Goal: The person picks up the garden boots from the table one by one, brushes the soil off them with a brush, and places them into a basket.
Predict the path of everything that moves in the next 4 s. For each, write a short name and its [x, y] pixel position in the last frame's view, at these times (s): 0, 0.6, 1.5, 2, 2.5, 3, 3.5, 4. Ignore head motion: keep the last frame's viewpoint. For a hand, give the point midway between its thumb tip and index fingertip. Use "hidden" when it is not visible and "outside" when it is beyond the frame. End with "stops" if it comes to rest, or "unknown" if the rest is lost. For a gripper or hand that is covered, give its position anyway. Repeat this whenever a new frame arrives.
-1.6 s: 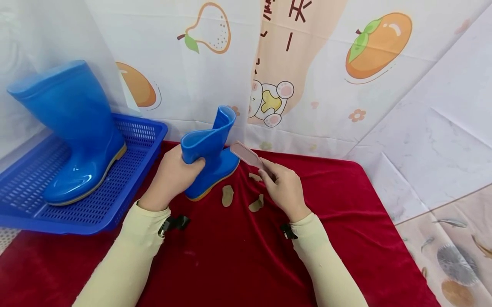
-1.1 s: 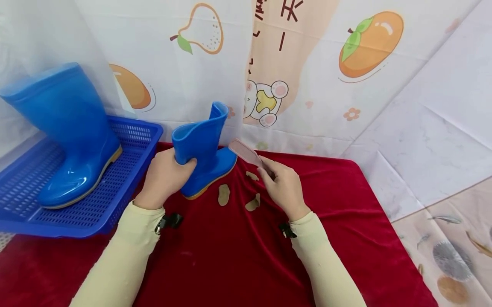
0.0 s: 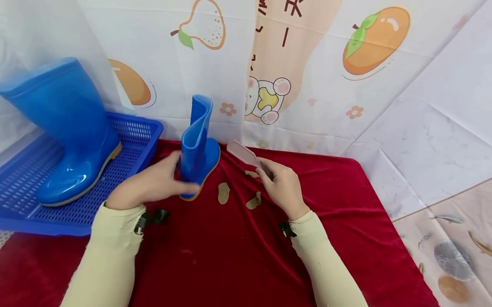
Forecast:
blue rubber garden boot: [199, 152] [192, 142] [206, 156] [211, 160] [211, 136] [202, 151] [205, 154] [212, 161]
pink handled brush: [251, 159] [251, 159] [248, 165] [251, 165] [267, 152] [271, 145] [260, 150] [247, 159]
left hand: [193, 171] [178, 164] [184, 143] [193, 152] [189, 146] [194, 152] [196, 143] [211, 154]
right hand: [255, 166] [256, 166] [251, 169] [252, 169] [268, 158] [273, 155] [264, 158] [254, 164]

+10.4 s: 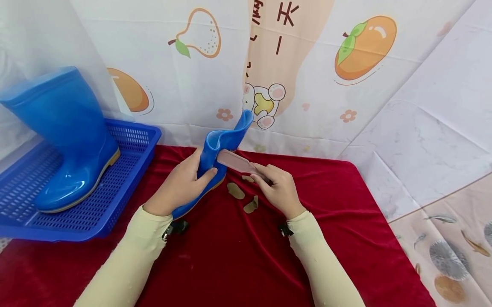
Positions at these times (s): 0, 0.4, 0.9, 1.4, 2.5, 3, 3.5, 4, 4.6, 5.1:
pink handled brush: [244, 165] [247, 165] [246, 165] [249, 165] [250, 166] [248, 165] [252, 165] [245, 169] [258, 161] [278, 165]
right hand: [250, 171] [251, 172] [251, 172] [253, 172] [253, 172] [253, 171] [256, 170] [251, 173] [263, 172] [283, 177]

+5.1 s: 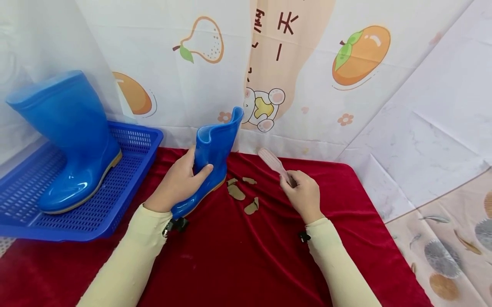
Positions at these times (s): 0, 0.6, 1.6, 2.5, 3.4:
pink handled brush: [278, 167] [301, 193] [296, 202] stops
right hand: [283, 179] [306, 206] [279, 177] [279, 169] unknown

